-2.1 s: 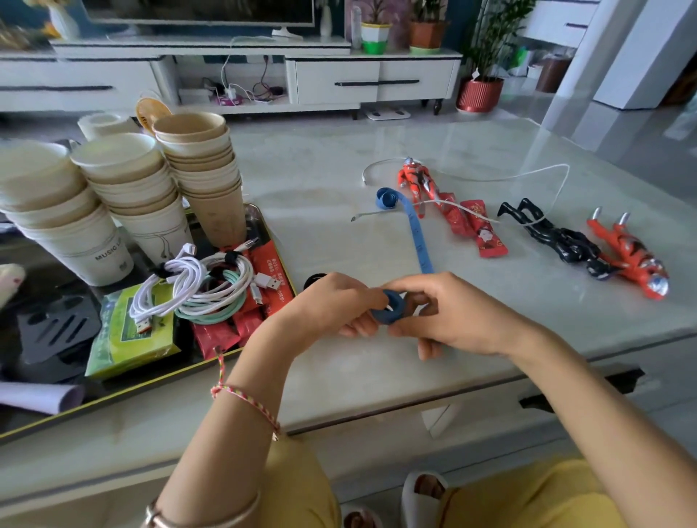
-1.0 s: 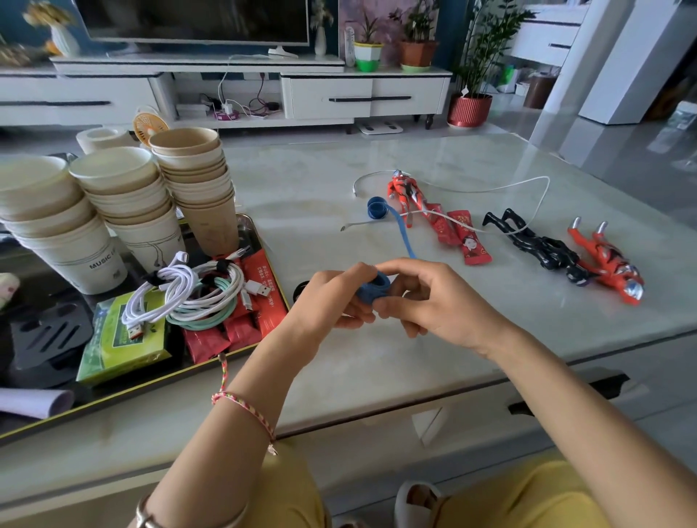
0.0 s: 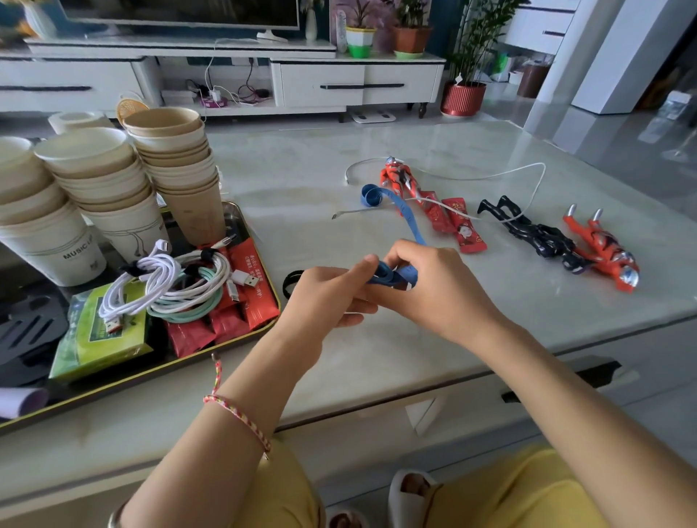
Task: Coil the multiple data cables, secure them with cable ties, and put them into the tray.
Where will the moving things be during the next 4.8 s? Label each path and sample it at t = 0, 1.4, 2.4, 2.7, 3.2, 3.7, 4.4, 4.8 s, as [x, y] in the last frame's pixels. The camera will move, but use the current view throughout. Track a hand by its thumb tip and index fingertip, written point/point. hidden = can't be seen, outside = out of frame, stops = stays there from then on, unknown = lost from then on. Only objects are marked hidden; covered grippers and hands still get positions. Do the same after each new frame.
blue tape measure: [387, 273] [390, 277] [383, 271] [380, 278] [363, 266] [373, 273] [384, 283] [363, 259]
left hand: [374, 253]/[385, 282] [379, 281]/[379, 278] [366, 271]/[382, 266] [370, 274]/[380, 279] [361, 268]/[366, 273] [360, 262]/[362, 265] [380, 273]/[380, 273] [362, 260]/[353, 261]
right hand: [359, 288]/[386, 277] [402, 249]/[396, 277] [383, 279]/[378, 258] [382, 281]/[370, 260] [349, 281]/[352, 254] [366, 289]/[350, 258] [369, 299]/[356, 271] [359, 276]/[357, 251]

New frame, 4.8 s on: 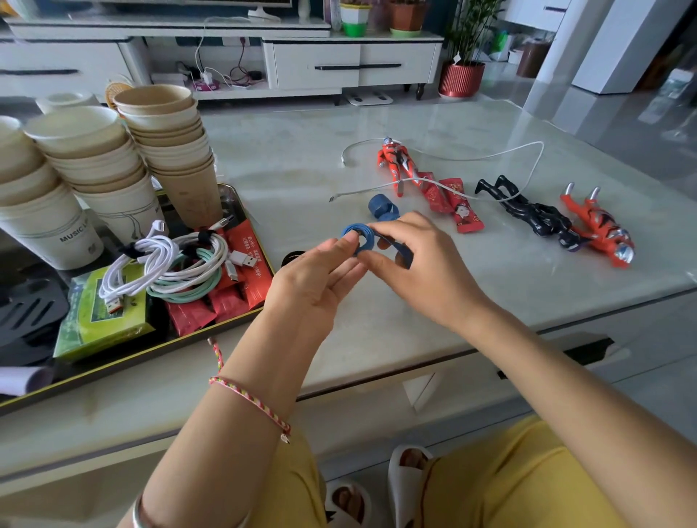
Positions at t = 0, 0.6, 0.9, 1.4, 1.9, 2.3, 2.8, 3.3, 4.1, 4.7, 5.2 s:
blue tape measure: [360, 237] [372, 263] [358, 243] [372, 263] [356, 239] [370, 264] [361, 242] [375, 264] [373, 258] [364, 243] [381, 272]
left hand: [359, 238]/[350, 240] [364, 248]/[361, 247] [354, 242]/[349, 247] [367, 253]/[369, 255] [358, 239]/[362, 246] [365, 256]/[368, 259] [363, 244]/[370, 245] [368, 251]/[376, 261] [371, 246]/[383, 255] [371, 240]/[368, 251] [379, 262]/[380, 261]
right hand: [356, 254]/[354, 229] [366, 271]/[351, 253] [355, 259]/[351, 230] [366, 270]/[347, 247] [346, 255]/[349, 224] [367, 273]/[348, 242] [359, 257]/[352, 232] [374, 277]/[354, 259] [373, 270]/[358, 241] [351, 264]/[353, 218] [370, 291]/[350, 263]

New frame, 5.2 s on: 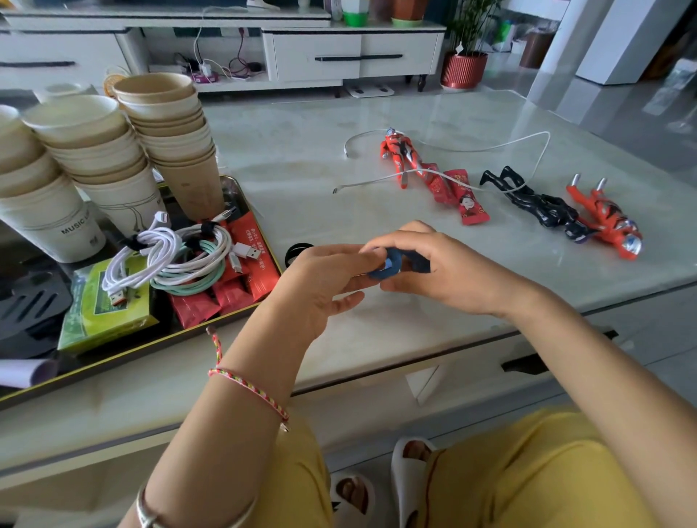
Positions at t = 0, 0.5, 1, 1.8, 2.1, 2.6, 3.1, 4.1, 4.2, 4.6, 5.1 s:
blue tape measure: [387, 263] [364, 244] [376, 237] [373, 239] [384, 247] [370, 237] [371, 248] [374, 258] [377, 258] [370, 237] [385, 254]
left hand: [385, 253]/[385, 252] [359, 235]/[356, 241] [369, 230]/[370, 240] [369, 243]/[372, 249] [377, 242]/[382, 243] [362, 231]/[366, 239] [363, 239]/[367, 243] [367, 246]/[372, 254] [368, 251]/[369, 260] [365, 240]/[365, 247] [378, 242]/[380, 257]
right hand: [376, 283]/[356, 254] [358, 263]/[363, 233] [361, 252]/[376, 231] [361, 257]/[357, 226] [370, 263]/[359, 230] [365, 252]/[361, 226] [364, 259]/[357, 237] [371, 269]/[354, 251] [374, 274]/[355, 259] [375, 253]/[356, 219] [362, 281]/[355, 254]

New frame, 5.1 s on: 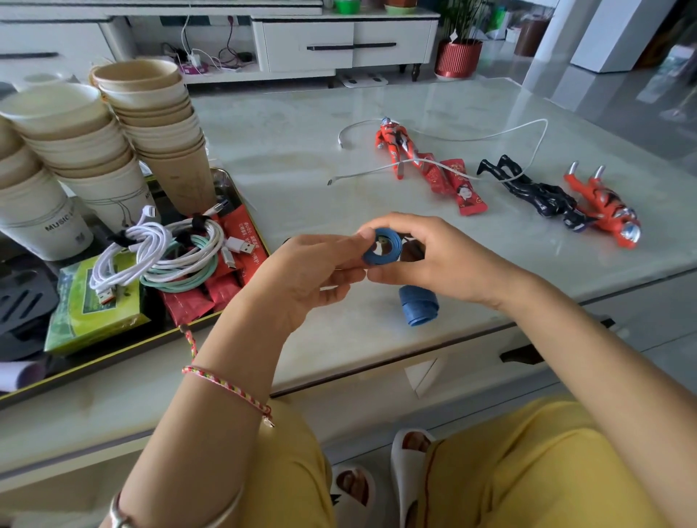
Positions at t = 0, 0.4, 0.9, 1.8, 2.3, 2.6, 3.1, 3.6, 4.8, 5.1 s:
blue tape measure: [382, 246] [368, 225] [372, 248] [364, 255] [365, 254] [370, 248] [369, 225] [374, 249] [374, 234] [371, 221]
left hand: [375, 234]/[377, 250] [363, 221]/[361, 238] [368, 235]/[372, 245] [364, 247]/[368, 251] [367, 235]/[368, 244] [362, 237]/[363, 245] [361, 233]/[364, 233] [371, 249]/[371, 249] [369, 230]/[372, 239] [362, 217]/[368, 225]
right hand: [359, 274]/[351, 246] [357, 244]/[359, 216] [362, 265]/[349, 238] [358, 266]/[345, 242] [357, 263]/[348, 247] [370, 260]/[349, 231] [356, 237]/[349, 220] [376, 266]/[346, 239] [380, 214]/[369, 242] [382, 211]/[368, 232]

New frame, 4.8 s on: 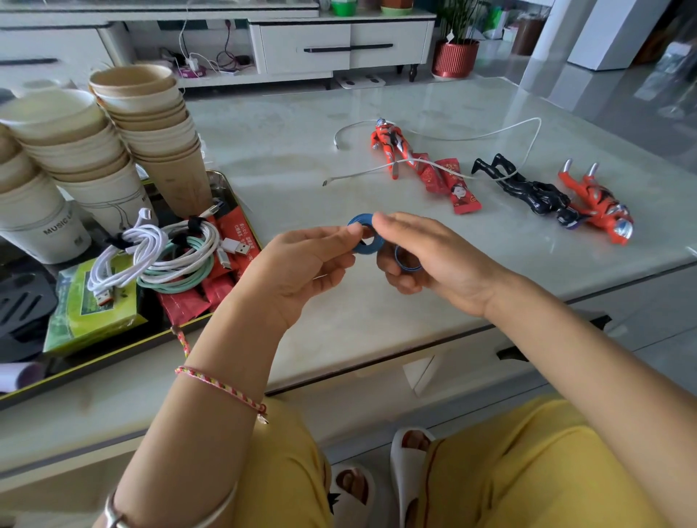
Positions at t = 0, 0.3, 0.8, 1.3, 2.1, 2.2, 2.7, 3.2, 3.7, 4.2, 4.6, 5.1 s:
blue tape measure: [367, 233] [364, 221] [369, 226] [371, 240] [375, 256] [374, 246] [372, 238] [382, 230] [380, 252] [383, 220] [378, 240] [378, 232]
left hand: [362, 229]/[365, 238] [355, 217]/[361, 224] [363, 223]/[361, 215] [369, 238]/[365, 215] [381, 246]/[375, 226] [383, 238]/[372, 219] [367, 226]/[362, 205] [383, 227]/[372, 201] [385, 258]/[385, 221] [393, 227]/[383, 194] [380, 244]/[380, 202] [387, 236]/[385, 206]
right hand: [372, 214]/[362, 241] [375, 211]/[360, 232] [369, 209]/[359, 240] [368, 215]/[362, 244] [360, 225]/[342, 258] [365, 215]/[339, 242] [368, 216]/[349, 233] [386, 203]/[357, 226] [371, 237]/[362, 251] [391, 201]/[349, 218] [375, 231]/[354, 235] [381, 216]/[344, 227]

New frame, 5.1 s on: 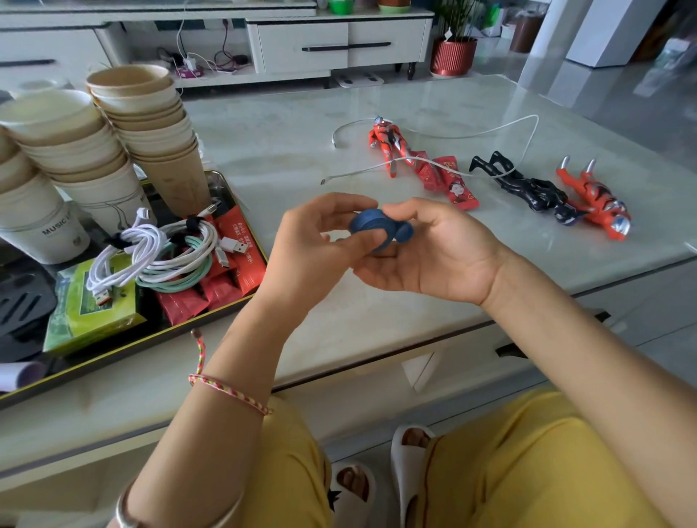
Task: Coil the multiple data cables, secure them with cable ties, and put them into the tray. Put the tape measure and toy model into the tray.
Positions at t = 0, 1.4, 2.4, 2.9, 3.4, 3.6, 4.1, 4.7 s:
blue tape measure: [375, 230] [362, 247] [273, 215] [148, 226] [104, 243] [71, 256] outside [37, 352]
left hand: [384, 233]/[381, 203] [363, 247]/[367, 234] [272, 208]/[269, 209] [156, 218]/[161, 227] [104, 231]/[101, 238] outside/[16, 265] [16, 361]/outside outside
right hand: [378, 214]/[341, 225] [359, 229]/[371, 234] [300, 234]/[283, 211] [149, 246]/[187, 248] [109, 265]/[97, 217] [75, 276]/[63, 232] outside [26, 317]/outside

